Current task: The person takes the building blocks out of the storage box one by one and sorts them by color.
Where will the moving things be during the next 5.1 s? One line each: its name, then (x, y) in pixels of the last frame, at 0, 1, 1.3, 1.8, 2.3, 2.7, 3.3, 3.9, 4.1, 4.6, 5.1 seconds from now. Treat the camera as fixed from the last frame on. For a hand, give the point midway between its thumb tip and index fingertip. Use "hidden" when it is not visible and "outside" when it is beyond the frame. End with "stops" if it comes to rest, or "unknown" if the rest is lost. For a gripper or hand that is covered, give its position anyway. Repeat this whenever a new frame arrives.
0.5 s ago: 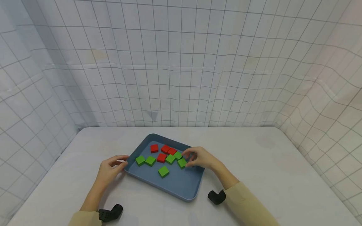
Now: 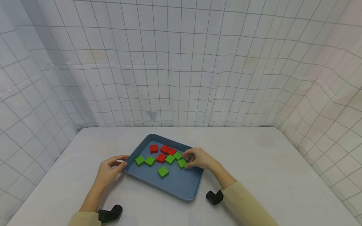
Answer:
green square block: (182, 163) (182, 162) (184, 159) (196, 153) (210, 151) (217, 154) (217, 158) stops
right hand: (178, 162) (178, 162) (180, 160) (192, 154) (205, 153) (213, 155) (214, 159) (213, 159) (213, 159) (213, 159) (211, 149)

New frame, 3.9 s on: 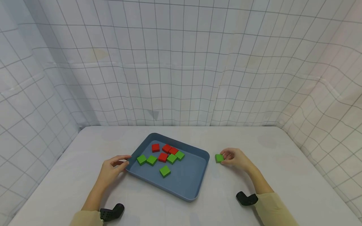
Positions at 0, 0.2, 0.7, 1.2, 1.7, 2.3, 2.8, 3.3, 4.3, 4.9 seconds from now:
right hand: (215, 159) (215, 159) (215, 158) (213, 148) (197, 151) (182, 155) (173, 160) (166, 165) (161, 170) (161, 171)

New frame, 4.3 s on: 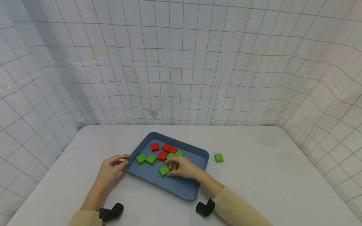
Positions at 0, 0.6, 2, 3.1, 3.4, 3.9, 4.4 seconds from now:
green square block: (164, 170) (164, 170) (190, 156) (215, 153) (222, 152) (228, 154) (227, 156)
right hand: (160, 170) (160, 170) (187, 157) (211, 154) (218, 153) (224, 155) (223, 157)

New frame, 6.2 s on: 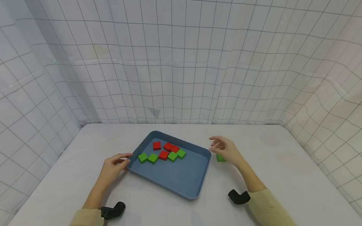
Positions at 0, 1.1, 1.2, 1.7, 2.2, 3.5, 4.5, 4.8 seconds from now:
green square block: (182, 153) (182, 153) (182, 153) (182, 153) (181, 153) (182, 152) (200, 146) (209, 147)
right hand: (204, 144) (179, 152) (178, 152) (176, 154) (176, 154) (178, 152) (196, 148) (204, 148)

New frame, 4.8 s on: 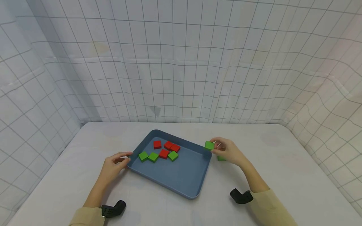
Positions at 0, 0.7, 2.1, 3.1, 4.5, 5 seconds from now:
green square block: (209, 146) (230, 148) (237, 155) stops
right hand: (204, 147) (225, 150) (233, 156) (233, 153) (183, 150) (172, 154)

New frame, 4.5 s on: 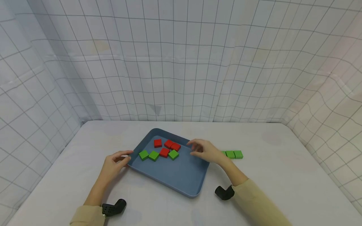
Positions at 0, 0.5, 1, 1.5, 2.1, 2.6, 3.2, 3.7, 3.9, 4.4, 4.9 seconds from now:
green square block: (174, 154) (174, 154) (174, 154) (173, 155) (173, 156) (173, 156) (176, 154) (186, 150) (192, 148) (207, 147) (222, 146)
right hand: (183, 149) (172, 153) (170, 153) (169, 154) (169, 156) (169, 156) (172, 154) (182, 150) (188, 149) (203, 148) (218, 147)

